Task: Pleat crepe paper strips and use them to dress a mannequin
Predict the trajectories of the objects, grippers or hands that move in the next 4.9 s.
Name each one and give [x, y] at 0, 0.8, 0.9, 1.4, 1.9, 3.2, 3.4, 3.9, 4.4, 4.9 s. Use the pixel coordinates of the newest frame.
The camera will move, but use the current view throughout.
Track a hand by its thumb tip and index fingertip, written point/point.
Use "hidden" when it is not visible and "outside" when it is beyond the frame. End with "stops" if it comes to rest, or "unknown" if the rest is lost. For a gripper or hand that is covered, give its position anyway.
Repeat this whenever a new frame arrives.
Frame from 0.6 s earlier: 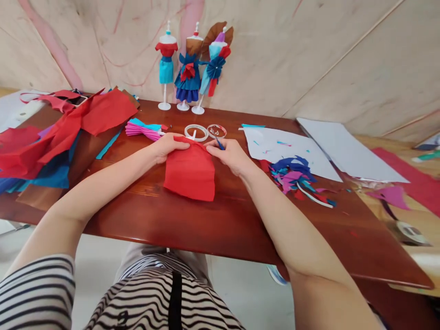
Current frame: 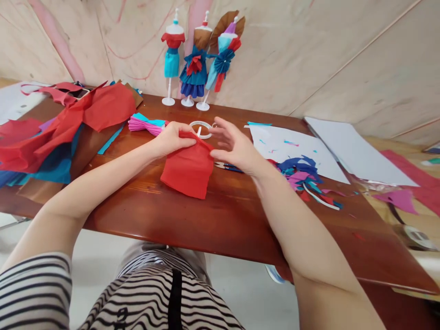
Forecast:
small red crepe paper piece: [188, 167] [189, 145] [187, 160] [187, 167] stops
left hand: [195, 142]/[197, 142] [182, 169]/[185, 173] [175, 172]/[181, 175] [179, 182]/[177, 179] [187, 192]/[181, 187] [175, 183]/[169, 188] [173, 184]/[168, 187] [169, 182]/[171, 186] [170, 183]/[171, 185] [175, 180]/[173, 179]
right hand: [206, 151]/[207, 120] [199, 167]/[194, 170] [194, 172]/[192, 176] [193, 182]/[188, 185] [195, 184]/[189, 189] [195, 185]/[196, 191] [196, 184]/[199, 190] [202, 185]/[198, 188] [203, 185]/[199, 186] [201, 183]/[198, 186]

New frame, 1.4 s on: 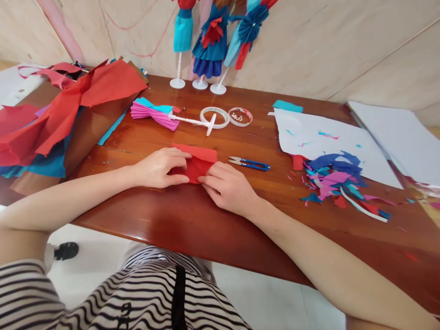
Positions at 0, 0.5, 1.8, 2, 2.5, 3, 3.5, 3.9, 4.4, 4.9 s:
left hand: [186, 178]/[183, 174] [194, 191]/[188, 185] [180, 180]/[174, 185] [179, 180]/[173, 184] [174, 178]/[176, 182] [175, 179]/[177, 182] [181, 176]/[179, 175] [177, 177]/[179, 180] [177, 170]/[175, 177] [173, 172]/[175, 176]
right hand: [201, 179]/[196, 182] [204, 182]/[196, 187] [203, 183]/[205, 190] [205, 181]/[208, 188] [212, 182]/[207, 185] [214, 183]/[209, 184] [211, 180]/[207, 183] [212, 179]/[211, 187] [214, 177]/[213, 186] [210, 178]/[210, 183]

